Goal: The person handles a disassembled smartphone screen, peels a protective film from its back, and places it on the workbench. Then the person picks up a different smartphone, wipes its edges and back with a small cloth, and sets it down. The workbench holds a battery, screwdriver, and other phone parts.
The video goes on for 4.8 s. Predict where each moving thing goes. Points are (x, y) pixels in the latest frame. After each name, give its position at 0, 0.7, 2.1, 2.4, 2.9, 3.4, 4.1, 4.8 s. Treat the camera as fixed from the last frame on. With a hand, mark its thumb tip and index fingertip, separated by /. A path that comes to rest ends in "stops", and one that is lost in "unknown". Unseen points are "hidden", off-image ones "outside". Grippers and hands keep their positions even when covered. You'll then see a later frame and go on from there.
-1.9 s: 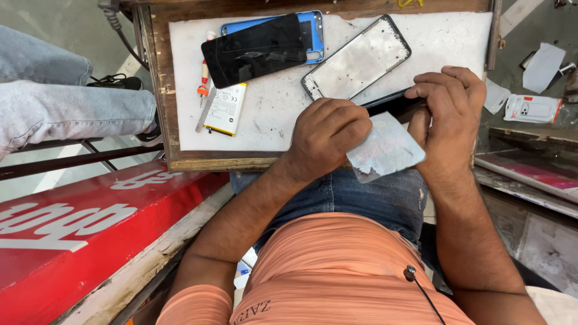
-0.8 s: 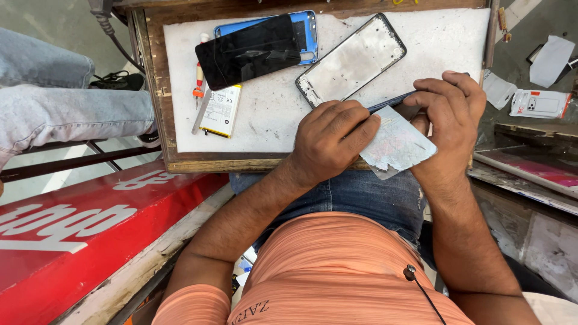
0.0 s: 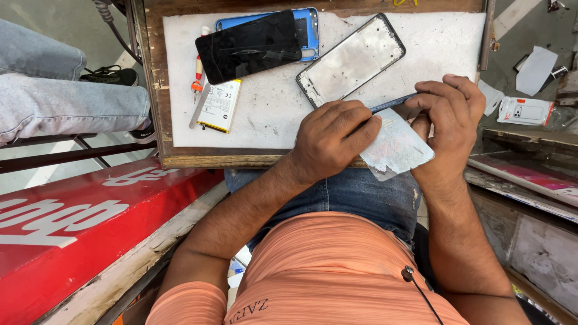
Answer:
dark blue smartphone: (396, 102) (394, 97) (389, 112) (389, 112) (357, 100) (378, 105) (351, 131) (353, 122)
thin plastic card, gray with a black printed side: (395, 144) (391, 138) (350, 147) (384, 138) (293, 91) (359, 108) (363, 115) (367, 99)
left hand: (373, 128)/(377, 118) (372, 123)/(375, 112) (339, 145)/(342, 136) (373, 141)/(372, 129) (304, 94)/(291, 85) (347, 115)/(363, 93) (346, 101)/(369, 90) (345, 85)/(368, 74)
right hand: (427, 116)/(413, 109) (425, 113)/(410, 103) (410, 114)/(416, 101) (399, 127)/(408, 97) (369, 111)/(371, 98) (373, 116)/(369, 87) (368, 125)/(360, 88) (361, 116)/(362, 80)

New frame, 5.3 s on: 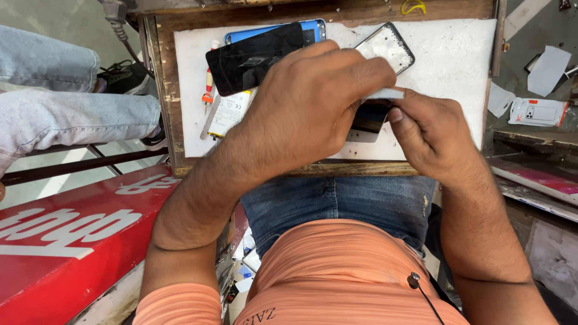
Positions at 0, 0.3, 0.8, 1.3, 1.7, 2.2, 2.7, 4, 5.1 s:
dark blue smartphone: (368, 119) (372, 115) (363, 117) (381, 117) (389, 108) (374, 116) (372, 114) (389, 132) (382, 135)
thin plastic card, gray with a black printed side: (381, 94) (381, 82) (281, 83) (291, 151) (338, 147) (394, 102) (331, 103) (332, 160) (345, 205)
left hand: (361, 92)/(383, 80) (363, 86)/(384, 69) (290, 88)/(278, 61) (268, 141)/(295, 97) (343, 148)/(335, 112) (354, 104)/(356, 83) (329, 110)/(331, 99) (346, 159)/(343, 135) (351, 185)/(343, 165)
right hand: (392, 113)/(385, 97) (392, 108)/(393, 92) (397, 106)/(388, 93) (419, 105)/(414, 94) (422, 101)/(416, 93) (398, 101)/(389, 86) (408, 94)/(402, 85) (417, 144)/(436, 106) (386, 150)/(413, 138)

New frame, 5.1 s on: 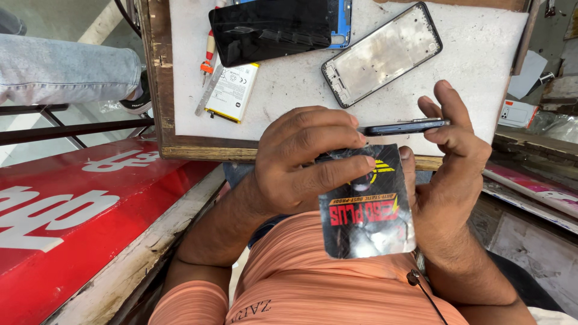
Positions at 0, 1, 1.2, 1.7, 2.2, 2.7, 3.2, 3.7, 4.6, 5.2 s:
dark blue smartphone: (402, 127) (399, 114) (403, 115) (404, 132) (399, 138) (409, 127) (406, 94) (454, 97) (448, 93) (450, 92)
thin plastic card, gray with a black printed side: (365, 201) (293, 125) (332, 132) (369, 151) (369, 158) (332, 134) (343, 111) (386, 90) (425, 151) (426, 147)
left hand: (370, 179)/(369, 158) (299, 121)/(294, 109) (331, 134)/(329, 122) (352, 156)/(360, 151) (351, 164)/(359, 160) (330, 131)/(327, 111) (310, 102)/(337, 73) (380, 126)/(390, 101) (416, 134)/(411, 129) (414, 131)/(411, 126)
right hand: (403, 144)/(437, 133) (410, 129)/(441, 118) (411, 129)/(442, 116) (411, 145)/(447, 135) (398, 159)/(433, 149) (399, 144)/(433, 132) (364, 102)/(429, 96) (440, 94)/(503, 94) (478, 116)/(511, 100) (476, 102)/(511, 98)

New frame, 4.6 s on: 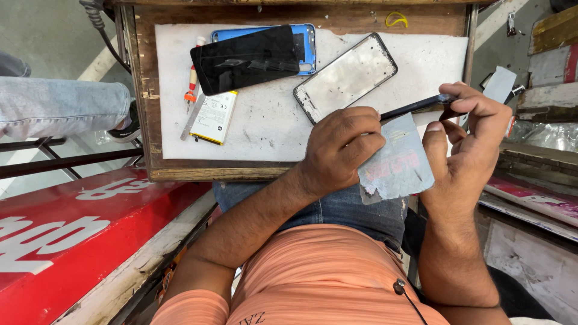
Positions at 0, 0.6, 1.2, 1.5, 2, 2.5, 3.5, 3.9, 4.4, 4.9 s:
dark blue smartphone: (408, 108) (410, 107) (410, 106) (413, 106) (401, 112) (404, 113) (404, 117) (418, 120) (420, 127) (418, 127)
thin plastic card, gray with a black printed side: (394, 161) (395, 157) (394, 154) (395, 154) (321, 112) (244, 111) (366, 143) (394, 146) (393, 149) (394, 153)
left hand: (385, 146)/(378, 141) (383, 143)/(379, 139) (389, 144)/(381, 135) (388, 142)/(381, 136) (317, 126)/(312, 116) (239, 126)/(226, 123) (366, 138)/(371, 123) (387, 134)/(393, 128) (382, 130)/(391, 131) (380, 134)/(388, 136)
right hand: (437, 127)/(461, 111) (434, 115)/(461, 109) (442, 125)/(463, 103) (438, 123)/(459, 104) (450, 118)/(465, 104) (452, 113)/(467, 98) (447, 121)/(462, 106) (447, 135)/(462, 120) (438, 138)/(455, 129) (436, 141)/(453, 135)

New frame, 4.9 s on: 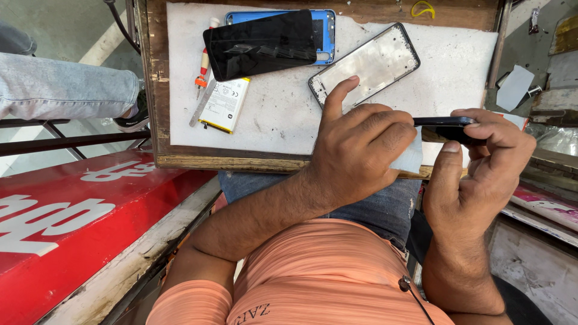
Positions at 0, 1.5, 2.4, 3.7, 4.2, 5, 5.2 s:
dark blue smartphone: (437, 126) (441, 127) (414, 116) (377, 146) (377, 146) (381, 144) (381, 143)
thin plastic card, gray with a black printed side: (409, 152) (416, 165) (382, 145) (358, 194) (367, 195) (370, 187) (369, 184)
left hand: (396, 131)/(405, 134) (415, 154)/(422, 138) (400, 132)/(396, 120) (352, 174)/(360, 161) (362, 174)/(365, 162) (359, 175)/(374, 157) (360, 176)/(374, 157)
right hand: (454, 141)/(474, 136) (452, 141)/(471, 142) (422, 135)/(437, 121) (381, 156)/(397, 158) (376, 155)/(396, 159) (354, 162)/(399, 154) (355, 160)/(399, 152)

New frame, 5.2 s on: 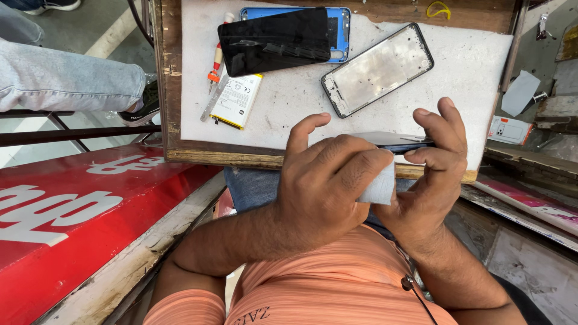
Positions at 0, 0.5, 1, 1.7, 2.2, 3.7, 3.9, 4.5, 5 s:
thin plastic card, gray with a black printed side: (380, 183) (355, 184) (366, 195) (381, 204) (353, 183) (338, 162) (324, 151) (382, 180) (358, 176)
left hand: (370, 176)/(386, 156) (360, 181)/(367, 157) (360, 188)/(369, 166) (377, 186)/(382, 170) (375, 178)/(373, 163) (365, 166)/(364, 151) (351, 154)/(347, 142) (369, 155)/(378, 141) (373, 174)/(381, 151)
right hand: (365, 159)/(411, 152) (391, 162)/(410, 158) (392, 165)/(410, 166) (362, 176)/(407, 171) (385, 166)/(406, 162) (385, 154)/(405, 149) (391, 153)/(411, 146) (368, 152)/(411, 143) (384, 153)/(406, 146)

